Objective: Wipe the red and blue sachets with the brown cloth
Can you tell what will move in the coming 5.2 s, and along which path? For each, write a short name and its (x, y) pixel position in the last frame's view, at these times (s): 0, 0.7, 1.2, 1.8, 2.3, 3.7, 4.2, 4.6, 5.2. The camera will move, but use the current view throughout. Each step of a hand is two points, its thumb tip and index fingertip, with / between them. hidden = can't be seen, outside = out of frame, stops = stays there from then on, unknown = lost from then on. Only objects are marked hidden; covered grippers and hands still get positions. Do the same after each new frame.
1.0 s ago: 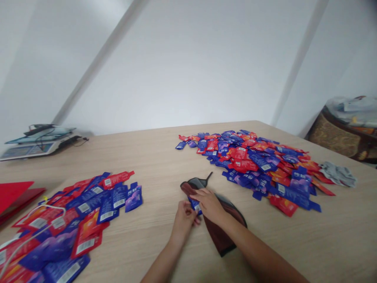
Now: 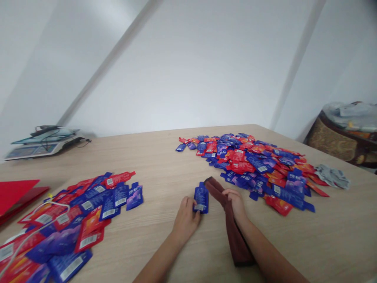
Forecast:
brown cloth: (224, 222) (226, 210) (224, 214) (219, 217) (216, 216) (220, 216) (229, 217) (230, 212) (228, 210)
blue sachet: (201, 198) (198, 203) (191, 204) (192, 206) (185, 203) (120, 206) (124, 207) stops
left hand: (197, 212)/(199, 205) (207, 219)/(202, 202) (188, 204)/(185, 200) (189, 206)/(188, 204) (178, 206)/(179, 200) (121, 196)/(123, 197) (162, 189)/(163, 194) (184, 187)/(187, 191) (202, 211)/(205, 195)

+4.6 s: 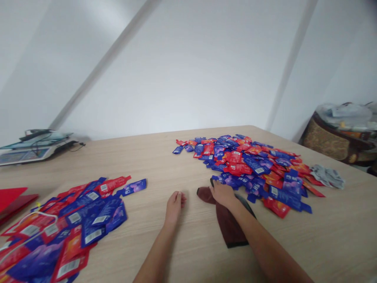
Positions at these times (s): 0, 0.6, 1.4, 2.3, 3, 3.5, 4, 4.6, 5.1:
brown cloth: (229, 217) (226, 215) (218, 204) (218, 208) (216, 214) (223, 230) (219, 212) (214, 235) (217, 213)
blue sachet: hidden (200, 201) (203, 203) (201, 200) (199, 200) (204, 214) (202, 201) (194, 200) (193, 205)
left hand: (181, 191)/(184, 196) (200, 216)/(202, 200) (209, 225)/(204, 209) (209, 225)/(206, 210) (208, 226)/(203, 208) (207, 227)/(204, 210) (202, 219)/(201, 202) (186, 204)/(191, 203) (191, 209)/(191, 205)
right hand: (210, 187)/(211, 183) (223, 182)/(218, 178) (206, 183)/(202, 178) (206, 184)/(199, 181) (201, 192)/(195, 187) (205, 207)/(195, 204) (211, 187)/(206, 182) (196, 211)/(188, 203) (205, 189)/(199, 185)

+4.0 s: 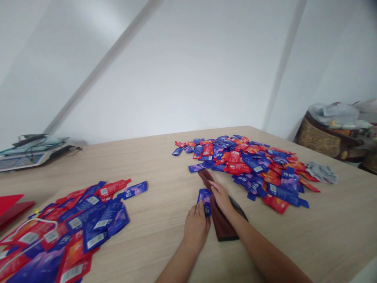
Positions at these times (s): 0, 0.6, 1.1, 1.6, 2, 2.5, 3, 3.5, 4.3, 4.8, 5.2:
brown cloth: (221, 211) (218, 234) (219, 212) (217, 236) (218, 214) (219, 222) (220, 237) (222, 232) (220, 234) (218, 238) (226, 215)
blue sachet: (204, 201) (196, 200) (195, 205) (196, 200) (194, 205) (194, 207) (195, 208) (193, 209) (190, 209) (199, 199) (195, 195)
left hand: (205, 218)/(203, 201) (189, 205)/(193, 204) (193, 209)/(193, 205) (194, 208)/(194, 205) (194, 209)/(192, 205) (195, 209)/(193, 205) (195, 208)/(195, 207) (193, 209)/(193, 207) (193, 212)/(192, 211) (194, 209)/(191, 213) (189, 207)/(191, 202)
right hand: (212, 187)/(207, 182) (199, 210)/(190, 203) (206, 189)/(200, 185) (191, 213)/(184, 202) (204, 190)/(199, 185) (203, 199)/(195, 192) (201, 213)/(190, 203) (203, 209)/(192, 200) (204, 212)/(191, 200) (201, 214)/(189, 203) (220, 192)/(213, 182)

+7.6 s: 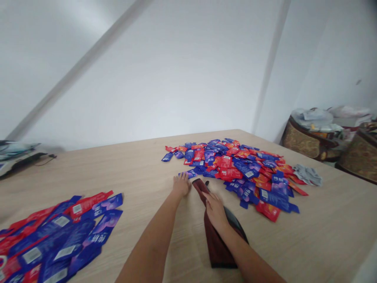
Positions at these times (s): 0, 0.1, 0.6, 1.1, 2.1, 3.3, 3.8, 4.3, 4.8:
brown cloth: (219, 228) (220, 226) (209, 255) (221, 231) (207, 263) (212, 237) (213, 251) (223, 260) (217, 252)
blue sachet: (188, 175) (187, 176) (189, 217) (187, 213) hidden (190, 231) (185, 227) (187, 216) (187, 231)
left hand: (190, 181)/(189, 173) (190, 185)/(189, 177) (194, 248)/(192, 228) (178, 224)/(182, 220) unknown
right hand: (209, 200)/(202, 192) (210, 200)/(203, 191) (188, 229)/(177, 219) (211, 201)/(204, 192) (188, 237)/(175, 219) (201, 211)/(192, 201) (194, 225)/(183, 221) (201, 223)/(198, 232) (203, 217)/(194, 212)

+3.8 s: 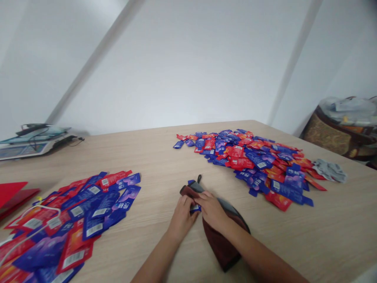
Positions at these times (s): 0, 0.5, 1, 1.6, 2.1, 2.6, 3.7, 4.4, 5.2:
brown cloth: (219, 228) (229, 236) (223, 228) (226, 217) (226, 216) (227, 216) (231, 202) (223, 228) (230, 217)
blue sachet: (195, 204) (197, 196) (197, 208) (191, 199) (164, 189) (115, 206) (128, 200) stops
blue sachet: hidden hidden hidden hidden hidden hidden (208, 173) (189, 196) (199, 194)
blue sachet: hidden hidden hidden hidden hidden hidden (213, 165) (203, 174) (203, 174)
left hand: (196, 212)/(196, 207) (201, 218)/(196, 194) (192, 201)/(192, 196) (187, 207)/(184, 195) (175, 200)/(172, 191) (144, 195)/(140, 196) (205, 186)/(208, 180) (183, 193)/(182, 194) (186, 195)/(185, 196)
right hand: (203, 204)/(193, 201) (209, 204)/(206, 211) (212, 198)/(204, 193) (214, 192)/(207, 182) (214, 191)/(208, 183) (217, 189)/(210, 181) (231, 181)/(229, 172) (203, 203)/(192, 194) (213, 193)/(205, 184)

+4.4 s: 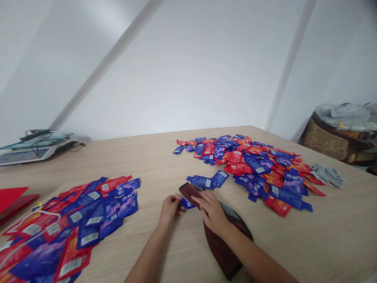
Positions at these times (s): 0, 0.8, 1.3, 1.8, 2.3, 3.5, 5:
brown cloth: (221, 233) (229, 223) (226, 220) (222, 224) (228, 216) (225, 221) (227, 218)
blue sachet: (188, 201) (197, 200) (197, 199) (197, 196) (196, 193) (195, 199) (135, 198)
right hand: (202, 208)/(191, 198) (212, 198)/(204, 189) (214, 194)/(207, 187) (208, 203)/(198, 192) (221, 190)/(215, 179) (212, 199)/(203, 189) (220, 192)/(212, 182)

